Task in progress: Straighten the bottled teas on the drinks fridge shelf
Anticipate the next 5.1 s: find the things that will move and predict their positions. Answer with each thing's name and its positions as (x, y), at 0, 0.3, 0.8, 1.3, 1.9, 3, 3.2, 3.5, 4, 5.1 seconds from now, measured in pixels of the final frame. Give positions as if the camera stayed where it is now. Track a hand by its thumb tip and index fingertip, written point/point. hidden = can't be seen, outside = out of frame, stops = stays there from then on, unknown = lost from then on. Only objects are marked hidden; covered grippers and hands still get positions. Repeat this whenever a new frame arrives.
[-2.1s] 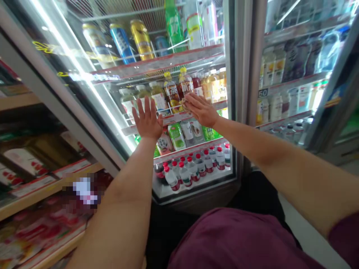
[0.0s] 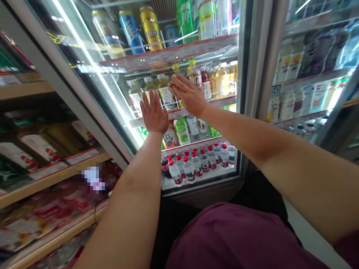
small brownish wiping cloth: (173, 84) (178, 97) (187, 95) (191, 102) (196, 92) (229, 84) (234, 69) (220, 85) (198, 84) (171, 96)
right hand: (182, 97)/(167, 90) (183, 104)/(170, 98) (191, 103)/(180, 95) (194, 109)/(181, 103) (200, 95)/(187, 91) (229, 89)/(228, 74) (232, 78)/(229, 64) (220, 91)/(215, 78) (201, 92)/(191, 82) (176, 101)/(159, 95)

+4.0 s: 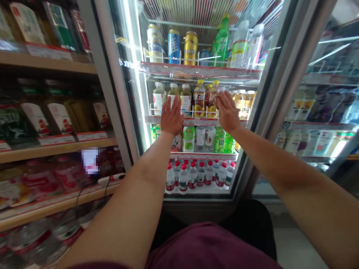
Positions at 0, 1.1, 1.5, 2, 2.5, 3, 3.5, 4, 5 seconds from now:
small brownish wiping cloth: (218, 101) (192, 104) (190, 105) (202, 101) (213, 97) (217, 105) (220, 110) (224, 110) (206, 98)
left hand: (182, 115)/(181, 98) (182, 115)/(182, 99) (183, 114)/(181, 99) (183, 114)/(181, 98) (182, 114)/(181, 98) (182, 115)/(180, 98) (182, 115)/(180, 98) (182, 115)/(180, 98) (206, 103)/(208, 92)
right hand: (220, 108)/(212, 97) (195, 110)/(182, 101) (194, 112)/(180, 107) (204, 109)/(192, 103) (214, 107)/(204, 98) (219, 111)/(208, 104) (222, 115)/(211, 108) (225, 116)/(215, 109) (203, 106)/(201, 93)

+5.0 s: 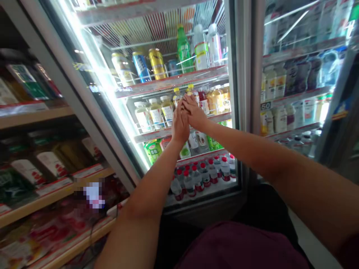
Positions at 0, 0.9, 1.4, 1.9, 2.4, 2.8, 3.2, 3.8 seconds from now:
small brownish wiping cloth: (183, 105) (167, 109) (168, 117) (165, 111) (152, 102) (160, 103) (162, 108) (161, 106)
left hand: (183, 112)/(184, 100) (176, 120)/(176, 106) (174, 126)/(180, 116) (167, 120)/(173, 108) (161, 111)/(158, 96) (169, 114)/(169, 100) (173, 118)/(172, 103) (165, 117)/(170, 103)
right hand: (184, 113)/(178, 102) (193, 113)/(189, 97) stops

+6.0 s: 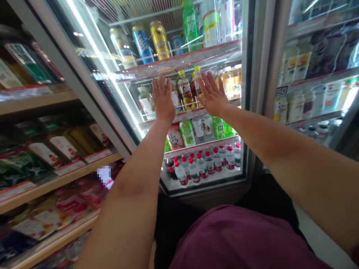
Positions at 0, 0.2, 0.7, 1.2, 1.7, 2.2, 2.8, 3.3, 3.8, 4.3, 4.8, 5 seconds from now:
small brownish wiping cloth: (163, 85) (176, 97) (171, 95) (168, 88) (165, 89) (164, 96) (159, 103) (154, 104) (149, 103) (151, 102) (160, 100) (163, 104)
left hand: (170, 97)/(172, 80) (182, 106)/(185, 91) (183, 104)/(184, 89) (186, 99)/(181, 84) (181, 99)/(175, 83) (179, 105)/(175, 89) (174, 108)/(169, 94) (170, 109)/(163, 94) (165, 107)/(156, 93) (166, 106)/(156, 92) (174, 107)/(166, 92) (178, 108)/(172, 94)

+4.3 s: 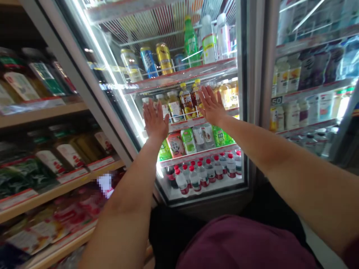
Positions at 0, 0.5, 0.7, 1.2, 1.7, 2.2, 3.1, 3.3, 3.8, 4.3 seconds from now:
small brownish wiping cloth: (155, 111) (163, 110) (166, 113) (168, 105) (176, 104) (184, 104) (190, 118) (198, 108) (201, 110) (202, 112)
left hand: (169, 115)/(160, 103) (176, 116)/(169, 103) (180, 117)/(175, 104) (181, 113)/(177, 99) (189, 110)/(184, 97) (187, 109)/(182, 97) (176, 114)/(169, 103) stops
right hand: (200, 108)/(198, 92) (200, 108)/(198, 92) (200, 109)/(197, 92) (200, 109)/(197, 93) (199, 109)/(195, 93) (190, 109)/(183, 103) (197, 121)/(188, 122) (204, 112)/(193, 109) (205, 115)/(194, 111) (207, 116)/(194, 113)

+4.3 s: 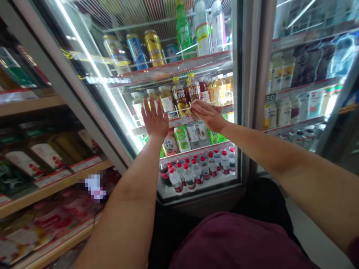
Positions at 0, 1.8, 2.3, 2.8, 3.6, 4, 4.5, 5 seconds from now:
small brownish wiping cloth: (195, 109) hidden (216, 95) (218, 96) (202, 97) (192, 101) (184, 105) (179, 109)
left hand: (167, 112)/(160, 99) (166, 111)/(158, 99) (166, 101)/(157, 87) (166, 101)/(156, 87) (164, 102)/(157, 88) stops

